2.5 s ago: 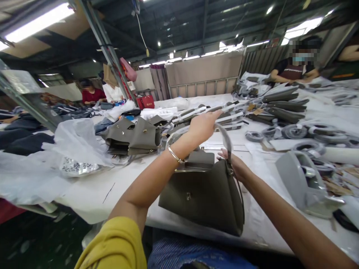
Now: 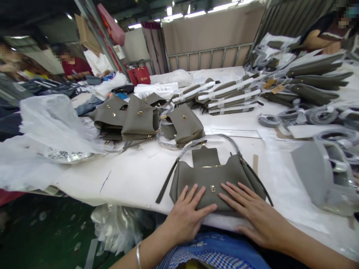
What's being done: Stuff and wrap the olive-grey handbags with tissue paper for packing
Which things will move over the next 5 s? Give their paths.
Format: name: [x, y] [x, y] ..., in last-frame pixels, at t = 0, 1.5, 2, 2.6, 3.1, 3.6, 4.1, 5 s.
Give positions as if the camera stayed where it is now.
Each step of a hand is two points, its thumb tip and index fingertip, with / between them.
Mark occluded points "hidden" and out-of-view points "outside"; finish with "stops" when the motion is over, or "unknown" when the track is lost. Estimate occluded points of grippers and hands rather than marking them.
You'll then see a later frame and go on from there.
white tissue paper sheet: hidden [211, 171] [212, 173] [215, 180] stops
left hand: [203, 218]/[216, 205] [208, 216]/[215, 198] [208, 215]/[216, 199] [207, 215]/[212, 201] [206, 215]/[209, 199] [220, 217]/[225, 204] [210, 196]/[209, 179] [210, 196]/[210, 181]
right hand: [236, 218]/[221, 196] [257, 202]/[237, 192] [218, 202]/[203, 178] [224, 190]/[217, 195] [222, 204]/[207, 189] [219, 200]/[205, 189] [221, 197]/[211, 184] [221, 194]/[210, 183]

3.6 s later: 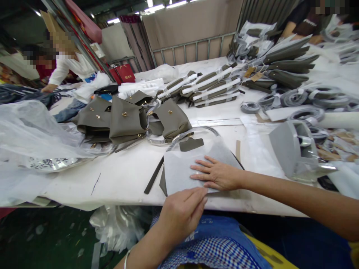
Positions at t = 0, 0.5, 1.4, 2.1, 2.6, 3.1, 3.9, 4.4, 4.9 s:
white tissue paper sheet: [200, 169] [201, 170] [200, 170] [198, 171] [194, 161] [195, 165] [196, 167] [202, 174] [204, 171]
left hand: [201, 200]/[206, 188] [196, 184]/[195, 169] [196, 184]/[196, 170] [191, 187]/[193, 168] [183, 162]/[183, 153] [186, 161]/[182, 162] [187, 158]/[187, 156] [199, 186]/[197, 165] [199, 184]/[196, 166]
right hand: [204, 187]/[191, 179] [205, 183]/[197, 173] [207, 181]/[196, 172] [207, 183]/[196, 167] [207, 160]/[201, 151] [202, 155]/[207, 156] [202, 157]/[206, 159] [200, 153]/[205, 155] [187, 135]/[190, 139]

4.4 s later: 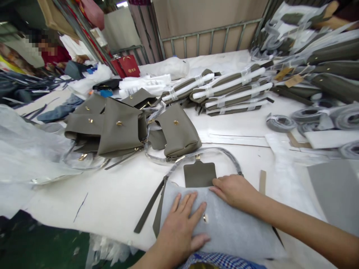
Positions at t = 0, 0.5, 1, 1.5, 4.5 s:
olive-grey handbag with gold clasp: [209, 214] [210, 208] [207, 211] [206, 210] [199, 206]
white tissue paper sheet: [213, 221] [216, 218] [213, 227] [211, 232] [201, 221]
left hand: [208, 241]/[206, 205] [208, 239]/[205, 206] [208, 242]/[203, 213] [202, 253]/[213, 247] [195, 235]/[217, 245]
right hand: [211, 186]/[217, 187] [196, 158]/[198, 162] [217, 221]/[201, 220] [214, 228]/[202, 223] unknown

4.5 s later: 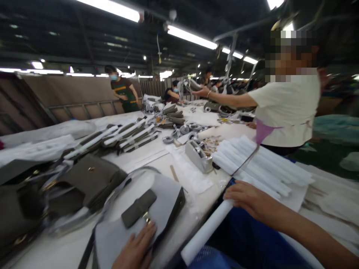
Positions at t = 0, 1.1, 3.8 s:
white foam strip: [210, 227] hidden [200, 175]
left hand: [145, 246]/[160, 229] [147, 255]/[157, 229] [155, 245]/[166, 219]
right hand: [235, 200]/[225, 200] [181, 224]/[169, 226] [206, 186]/[196, 180]

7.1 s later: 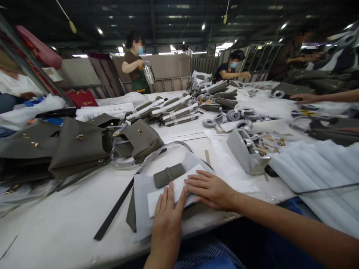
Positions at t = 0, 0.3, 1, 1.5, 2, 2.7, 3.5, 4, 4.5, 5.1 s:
olive-grey handbag with gold clasp: [169, 188] [171, 189] [172, 189] [169, 188] [168, 188] [163, 184] [163, 183] [168, 187] [170, 186] [172, 184]
white tissue paper sheet: [171, 194] [172, 195] [173, 194] [170, 193] [168, 193] [160, 189] [163, 188] [169, 190] [171, 191] [172, 192]
white foam strip: [175, 190] [179, 189] [179, 188] [177, 187] [172, 184] [163, 181] [164, 181] [174, 184] [176, 187] [178, 187]
clear plastic band: hidden hidden hidden hidden hidden [223, 227] [211, 219] [203, 214] stops
left hand: [172, 207]/[184, 187] [173, 207]/[186, 188] [175, 206]/[186, 188] [173, 208]/[184, 189] [175, 204]/[178, 186] [165, 201]/[167, 181] [164, 203]/[169, 184] [173, 203]/[181, 188] [177, 203]/[185, 189] [193, 200]/[192, 185]
right hand: [195, 200]/[186, 189] [223, 192]/[216, 190] [217, 194]/[216, 194] [207, 185]/[203, 184] [207, 184]/[204, 188] [219, 209]/[213, 209] unknown

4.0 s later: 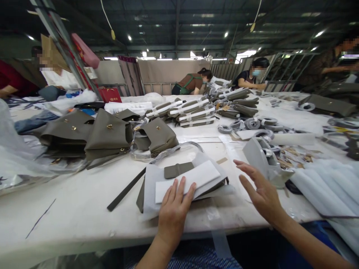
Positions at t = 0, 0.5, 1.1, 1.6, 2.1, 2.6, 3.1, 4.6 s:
clear plastic band: [212, 212] [212, 212] [212, 212] [209, 200] [209, 198] [207, 194] [210, 190] [211, 189]
left hand: [184, 198]/[194, 184] [188, 199]/[197, 187] [204, 199]/[205, 185] [204, 200]/[207, 187] [204, 199]/[206, 187] [204, 200]/[206, 187] [203, 200]/[205, 186] [205, 199]/[209, 185]
right hand: [235, 179]/[233, 168] [222, 191]/[208, 182] [220, 191]/[210, 185] [192, 153]/[195, 152] [191, 152]/[194, 152] [193, 141]/[194, 143] [217, 179]/[204, 179] [200, 163]/[197, 165]

